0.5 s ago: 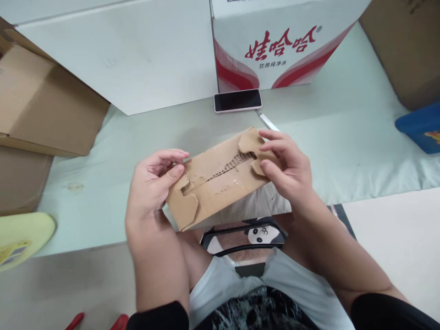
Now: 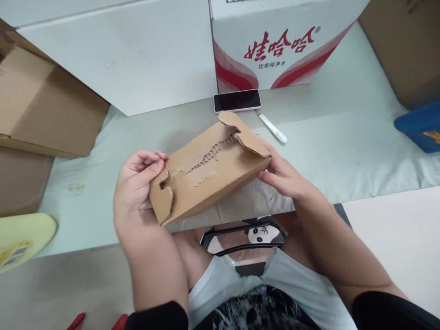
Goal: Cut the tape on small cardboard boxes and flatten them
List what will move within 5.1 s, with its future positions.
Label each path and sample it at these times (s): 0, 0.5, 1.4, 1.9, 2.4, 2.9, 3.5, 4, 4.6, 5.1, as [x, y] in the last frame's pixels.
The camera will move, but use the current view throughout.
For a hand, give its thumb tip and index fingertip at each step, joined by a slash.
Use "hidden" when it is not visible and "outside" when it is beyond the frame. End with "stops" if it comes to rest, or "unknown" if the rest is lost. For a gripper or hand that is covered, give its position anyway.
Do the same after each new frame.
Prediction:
small brown cardboard box: [210, 170] [202, 141] [195, 120] [159, 106] [191, 112] [198, 119] [195, 117] [168, 111] [181, 120] [203, 129]
white utility knife: [272, 128] [272, 128] [272, 128] [272, 135] [225, 162] [230, 162] [240, 152] [261, 136] [243, 164] [249, 166]
left hand: [166, 162]/[152, 162] [134, 171]/[145, 142] [162, 176]/[130, 139] [100, 161]/[109, 136] [146, 154]/[129, 132] [165, 156]/[138, 129] [167, 156]/[134, 131] [112, 152]/[126, 131] [122, 151]/[137, 134] [149, 149]/[152, 137]
right hand: [253, 177]/[246, 139] [278, 142]/[261, 133] [267, 148]/[270, 135] [277, 147]/[269, 138] [243, 173]/[235, 170] [242, 168]/[241, 167] [255, 156]/[255, 156] [270, 145]/[270, 145] [253, 158]/[250, 159] [260, 158]/[262, 150]

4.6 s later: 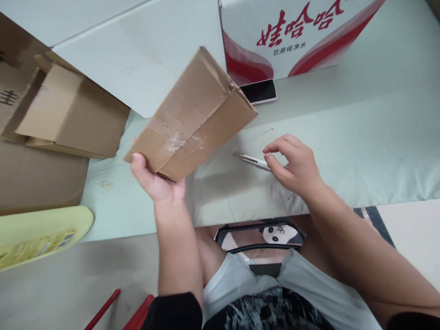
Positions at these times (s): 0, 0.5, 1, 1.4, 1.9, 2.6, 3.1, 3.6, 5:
small brown cardboard box: [190, 119] [213, 127] [214, 131] [215, 133] [217, 135] [221, 134] [224, 134] [223, 133] [208, 144]
left hand: [136, 152]/[150, 135] [160, 150]/[163, 138] [167, 149]/[163, 135] [170, 150]/[164, 132] [176, 151]/[166, 131] [181, 152]/[170, 132] [185, 153]/[172, 131] [183, 152]/[172, 132] [163, 155]/[159, 151]
right hand: [266, 155]/[263, 156] [274, 155]/[276, 146] [271, 156]/[274, 144] [271, 156]/[275, 149] [271, 157]/[276, 153] [269, 159]/[278, 155] [269, 159]/[278, 155] [269, 159]/[278, 156] [256, 157]/[259, 162]

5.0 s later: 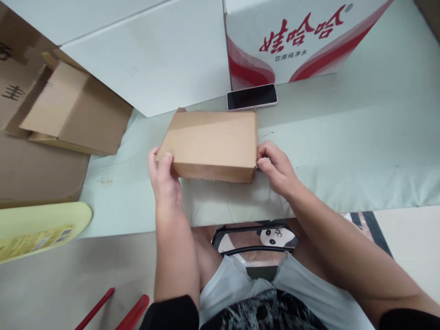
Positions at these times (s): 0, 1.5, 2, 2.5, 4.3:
small brown cardboard box: [210, 145] [218, 158] [203, 152] [199, 151] [234, 182]
right hand: [256, 158]/[259, 164] [267, 152]/[264, 142] [258, 168]/[260, 143] [264, 164]/[247, 161] [281, 154]/[259, 121]

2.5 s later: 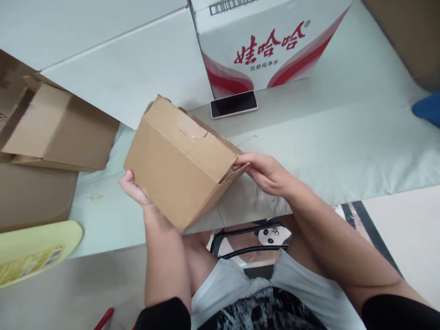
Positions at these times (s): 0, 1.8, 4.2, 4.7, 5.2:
small brown cardboard box: [184, 162] [215, 190] [197, 157] [211, 177] [226, 199]
right hand: [245, 169]/[229, 168] [255, 160]/[237, 130] [242, 162]/[233, 151] unknown

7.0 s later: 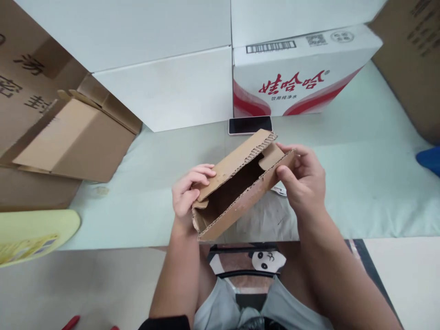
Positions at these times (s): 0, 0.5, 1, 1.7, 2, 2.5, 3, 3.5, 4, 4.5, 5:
small brown cardboard box: [241, 185] [249, 194] [249, 177] [246, 179] [244, 176] [233, 172] [234, 172] [234, 172] [234, 172] [235, 172] [230, 170]
left hand: [201, 192]/[209, 188] [187, 187]/[199, 185] [227, 192]/[212, 164] [208, 186]/[216, 180] [216, 188]/[211, 178] [201, 178]/[192, 168] [201, 176]/[194, 167] [200, 176]/[195, 168] [199, 176]/[195, 169] [199, 176]/[195, 169] [192, 175]/[189, 169]
right hand: [274, 168]/[279, 151] [311, 170]/[298, 181] [302, 156]/[289, 151] [281, 160]/[287, 146] [284, 160]/[281, 148] [284, 160]/[277, 152] [283, 161]/[275, 156] [283, 162]/[274, 159] [283, 162]/[273, 160] [283, 161]/[273, 160] [279, 163]/[270, 160]

